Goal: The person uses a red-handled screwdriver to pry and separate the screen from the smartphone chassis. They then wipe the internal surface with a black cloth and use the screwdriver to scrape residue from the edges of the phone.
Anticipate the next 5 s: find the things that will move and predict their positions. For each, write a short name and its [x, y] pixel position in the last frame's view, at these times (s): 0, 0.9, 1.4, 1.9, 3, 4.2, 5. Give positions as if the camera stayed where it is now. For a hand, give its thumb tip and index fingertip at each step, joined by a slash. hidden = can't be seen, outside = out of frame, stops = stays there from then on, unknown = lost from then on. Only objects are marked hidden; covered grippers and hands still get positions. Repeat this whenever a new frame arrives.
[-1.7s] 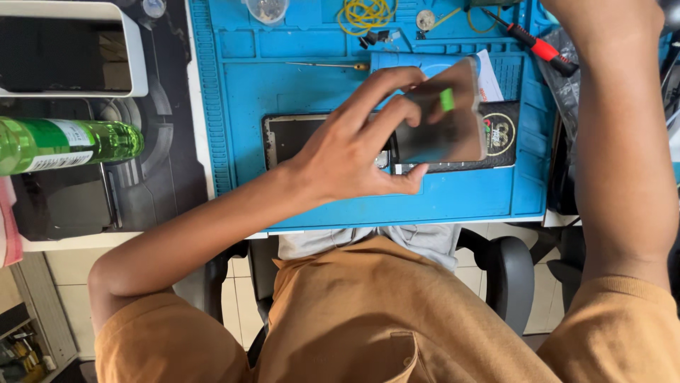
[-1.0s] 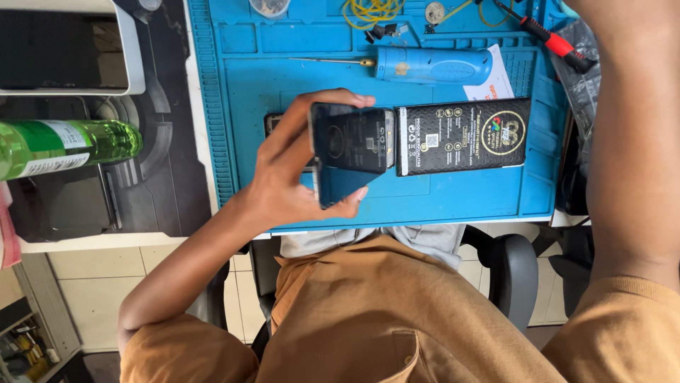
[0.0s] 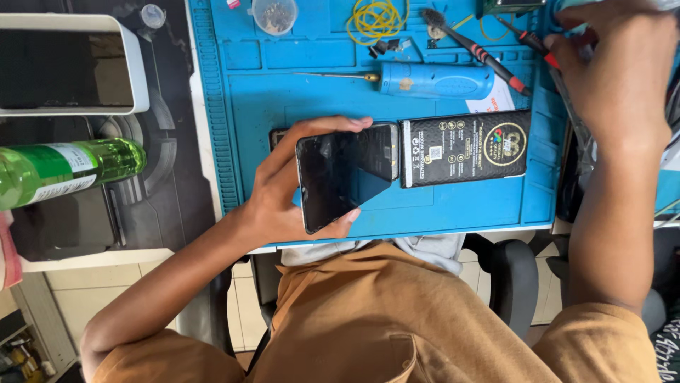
smartphone with cracked black screen: [344, 172] [332, 173] stops
red and black screwdriver: [540, 47] [485, 204] [432, 247] [456, 87] [427, 101] [436, 110] [441, 111]
left hand: [363, 206]/[357, 151] [357, 209]/[332, 139] [357, 205]/[332, 137] [357, 202]/[336, 136] [355, 205]/[332, 126] [356, 203]/[335, 133] [357, 203]/[337, 133]
right hand: [557, 49]/[553, 32] [487, 206]/[488, 181] [421, 219]/[425, 211] [437, 99]/[442, 92] [406, 115]/[425, 99] [401, 126]/[423, 105] [409, 120]/[421, 115]

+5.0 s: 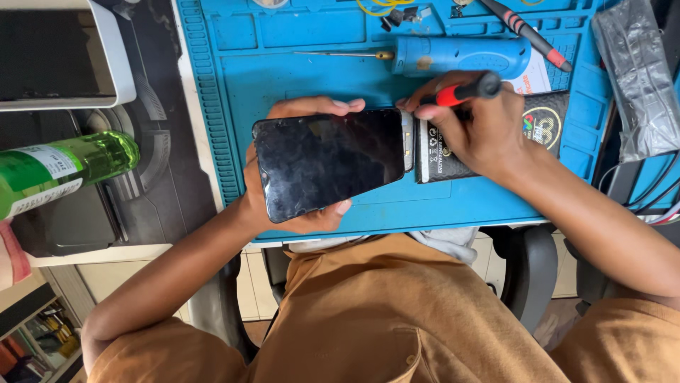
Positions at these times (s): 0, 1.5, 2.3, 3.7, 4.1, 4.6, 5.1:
smartphone with cracked black screen: [329, 164] [339, 164] [343, 164] [338, 158] stops
red and black screwdriver: [455, 95] [453, 74] [442, 61] [440, 75] [470, 80] [467, 83] [467, 85]
black phone battery with gold logo: [534, 126] [499, 152] [505, 155] [525, 127] [532, 122] stops
left hand: [358, 200]/[333, 125] [358, 204]/[341, 127] [339, 203]/[323, 112] [331, 201]/[317, 117] [328, 200]/[317, 112] [327, 195]/[317, 113] [329, 197]/[323, 126]
right hand: [419, 103]/[433, 98] [432, 104]/[443, 84] [424, 103]/[433, 67] [423, 126]/[435, 82] [437, 125]/[458, 85] stops

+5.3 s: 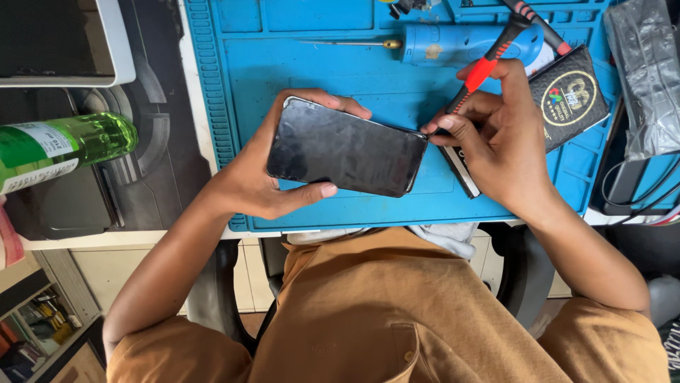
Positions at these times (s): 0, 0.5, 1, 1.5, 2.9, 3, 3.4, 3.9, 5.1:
red and black screwdriver: [480, 73] [470, 71] [477, 68] [477, 66] [472, 86] [462, 108] [456, 129] [459, 135] [461, 140]
right hand: [446, 115]/[466, 76] [443, 117]/[452, 61] [445, 117]/[462, 65] [445, 114]/[461, 67] [439, 140]/[452, 99] [438, 148]/[449, 109] [432, 162]/[448, 125] [433, 170]/[448, 133] [432, 176]/[449, 143]

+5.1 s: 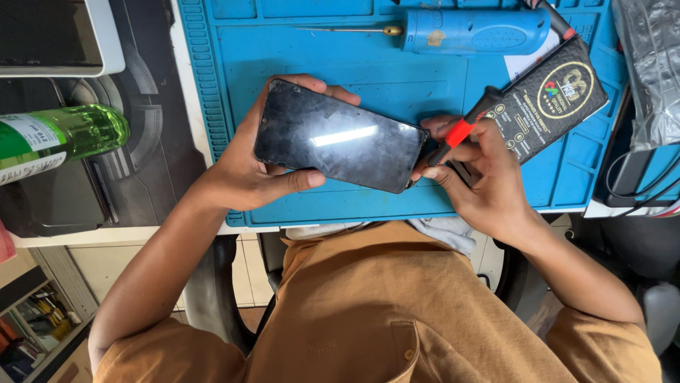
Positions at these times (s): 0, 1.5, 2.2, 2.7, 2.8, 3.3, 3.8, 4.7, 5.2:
red and black screwdriver: [459, 132] [460, 138] [480, 169] [484, 168] [482, 163] [508, 92] [482, 68] [434, 63] [461, 63]
right hand: [430, 169]/[447, 134] [429, 174]/[451, 142] [431, 184]/[460, 162] [433, 184]/[461, 160] [437, 180]/[463, 156] [458, 131]/[486, 94] [450, 112]/[464, 61] [427, 117]/[448, 60] [431, 117]/[465, 64]

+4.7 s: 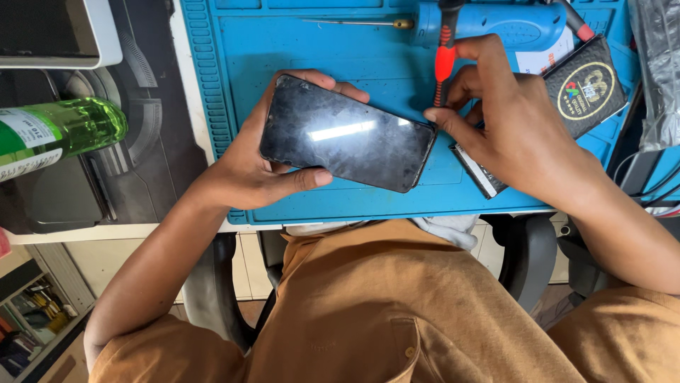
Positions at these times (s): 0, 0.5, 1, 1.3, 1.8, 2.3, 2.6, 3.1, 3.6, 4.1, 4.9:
red and black screwdriver: [445, 60] [473, 60] [484, 62] [486, 58] [478, 63] [488, 63] [483, 58] [478, 61] [489, 62] [478, 90] [493, 94]
right hand: [436, 115]/[460, 57] [441, 115]/[478, 61] [445, 114]/[486, 64] [449, 106]/[489, 62] [445, 112]/[485, 64] [454, 109]/[484, 64] [460, 107]/[479, 60] [455, 107]/[472, 63] [453, 114]/[474, 66] [443, 141]/[469, 95] [447, 141]/[478, 98]

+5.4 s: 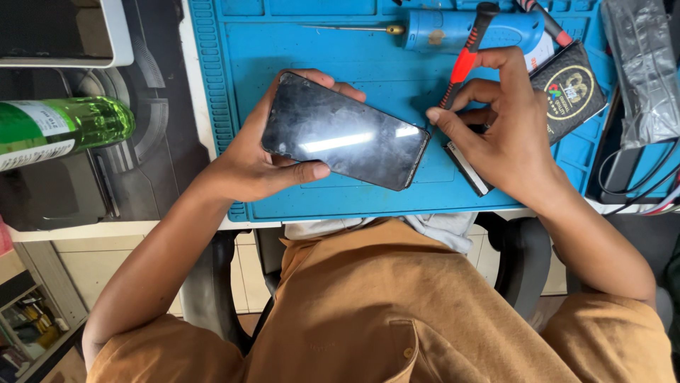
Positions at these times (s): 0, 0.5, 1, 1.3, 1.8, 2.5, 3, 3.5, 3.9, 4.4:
smartphone with cracked black screen: [344, 131] [335, 133] [336, 129] stops
red and black screwdriver: [464, 65] [448, 62] [443, 82] [443, 80] [440, 95] [458, 131] [460, 136] [463, 132] [458, 134] [436, 102]
left hand: [332, 174]/[327, 92] [328, 172]/[321, 92] [322, 155]/[321, 84] [320, 152]/[319, 76] [315, 147]/[319, 70] [314, 143]/[322, 68] [314, 142]/[322, 69] stops
right hand: [436, 110]/[476, 63] [422, 114]/[457, 65] [424, 133]/[451, 86] [425, 131]/[473, 26] [419, 150]/[452, 50] [420, 164]/[496, 97] [421, 163]/[501, 110] [421, 164]/[499, 104] [425, 164]/[500, 101] [424, 152]/[455, 52]

